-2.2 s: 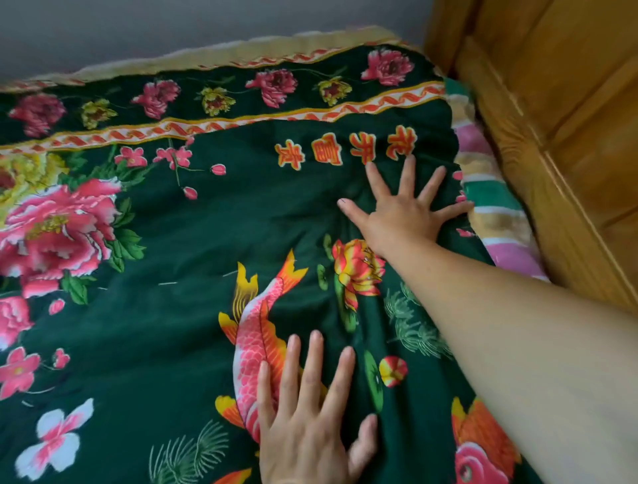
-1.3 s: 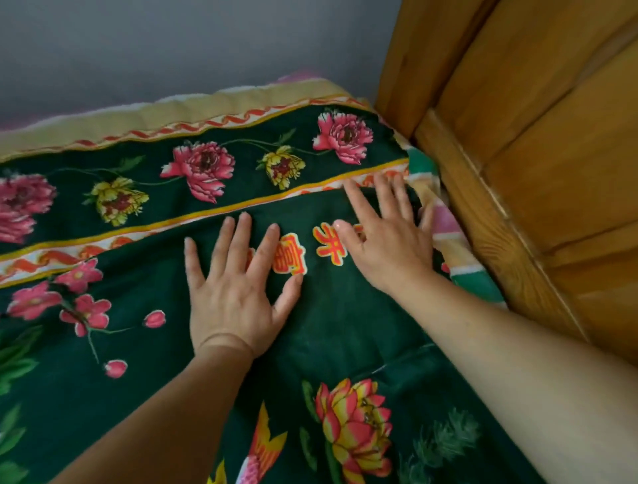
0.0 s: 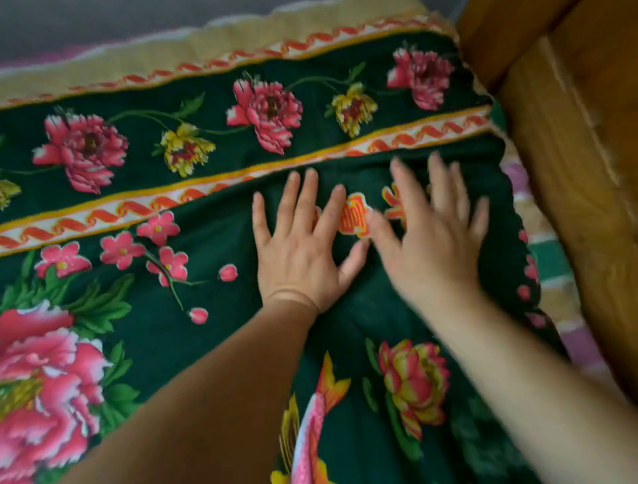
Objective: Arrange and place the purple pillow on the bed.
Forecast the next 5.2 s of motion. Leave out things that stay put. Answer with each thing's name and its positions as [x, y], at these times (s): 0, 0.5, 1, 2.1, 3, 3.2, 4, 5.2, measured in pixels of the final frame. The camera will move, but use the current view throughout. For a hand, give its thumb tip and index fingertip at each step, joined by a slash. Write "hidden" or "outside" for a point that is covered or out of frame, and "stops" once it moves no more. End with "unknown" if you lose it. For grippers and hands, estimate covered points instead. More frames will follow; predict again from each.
left hand: [359, 238]/[335, 192] [359, 232]/[338, 177] outside unknown
right hand: [368, 211]/[394, 162] [360, 293]/[372, 242] [415, 444]/[401, 382] unknown

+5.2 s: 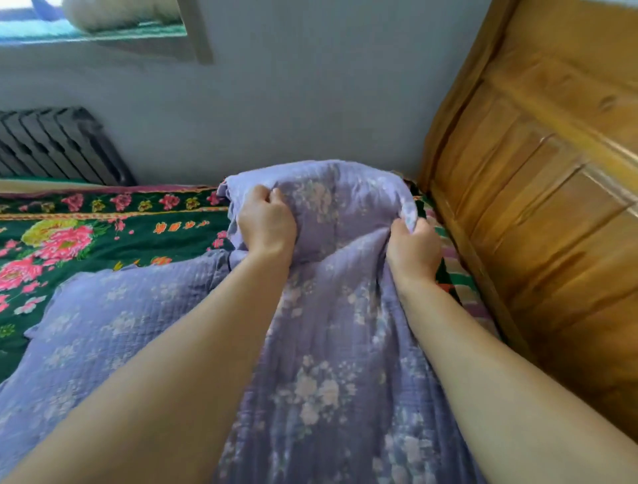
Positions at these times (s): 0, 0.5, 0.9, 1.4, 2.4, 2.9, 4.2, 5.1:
purple floral ruffled pillow: [334, 309] [402, 267] [390, 280] stops
purple floral ruffled pillow: [95, 339] [95, 339] [95, 339] [95, 339] [120, 402] [124, 414] outside outside
left hand: [268, 188]/[273, 209] [345, 210]/[334, 189] [274, 269]/[260, 245] [28, 424]/[17, 404] [85, 415]/[67, 396] [85, 412]/[67, 396] outside unknown
right hand: [404, 217]/[402, 225] [439, 205]/[453, 200] [350, 258]/[350, 259] [116, 387]/[136, 380] [127, 407]/[166, 376] [140, 404]/[177, 377] [122, 462]/[112, 480] unknown

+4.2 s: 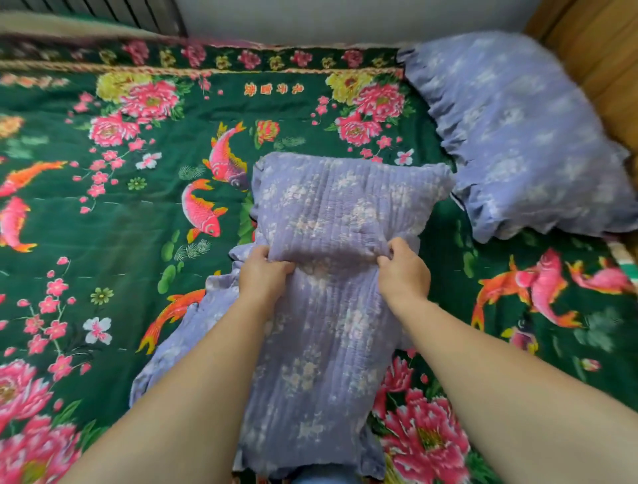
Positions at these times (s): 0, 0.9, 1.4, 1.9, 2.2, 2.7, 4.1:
purple floral ruffled pillow: [324, 299] outside outside outside outside outside outside
left hand: [290, 266]/[284, 263] outside [490, 467]/[462, 476] [493, 474]/[409, 441] [492, 458]/[473, 444] outside outside
right hand: [389, 253]/[391, 262] outside [615, 465]/outside [553, 468]/[573, 464] [602, 477]/[582, 465] outside outside/[445, 438]

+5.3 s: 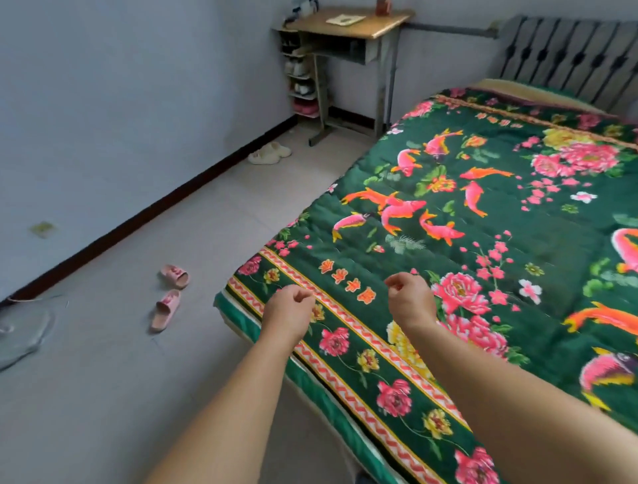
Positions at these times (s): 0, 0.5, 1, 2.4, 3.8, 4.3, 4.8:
left hand: [310, 294]/[314, 294] [216, 195]/[223, 197] [234, 144]/[241, 142] [429, 50]/[435, 54] [512, 101]/[516, 97] [509, 95]/[517, 92] [513, 85]/[533, 81]
right hand: [397, 287]/[387, 281] [281, 206]/[279, 203] [284, 175]/[289, 173] [427, 89]/[430, 90] [497, 123]/[503, 128] [496, 112]/[502, 118] [494, 113]/[503, 119]

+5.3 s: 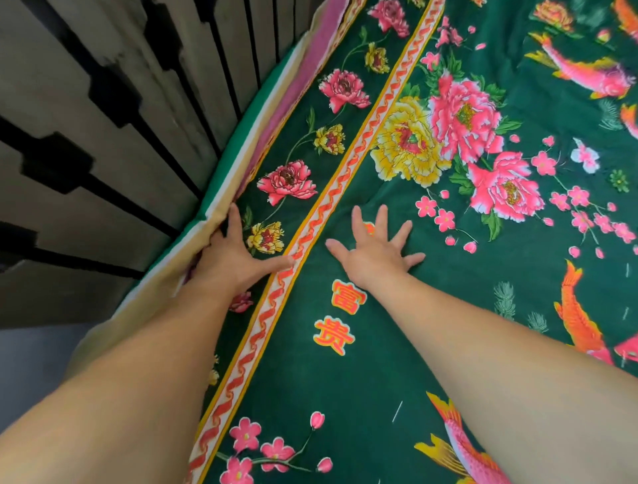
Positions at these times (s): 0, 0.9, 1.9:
left hand: [296, 261]/[232, 202] [261, 216]/[241, 238] [174, 355]/[144, 387]
right hand: [330, 237]/[355, 205] [247, 165]/[270, 139] [219, 358]/[193, 314]

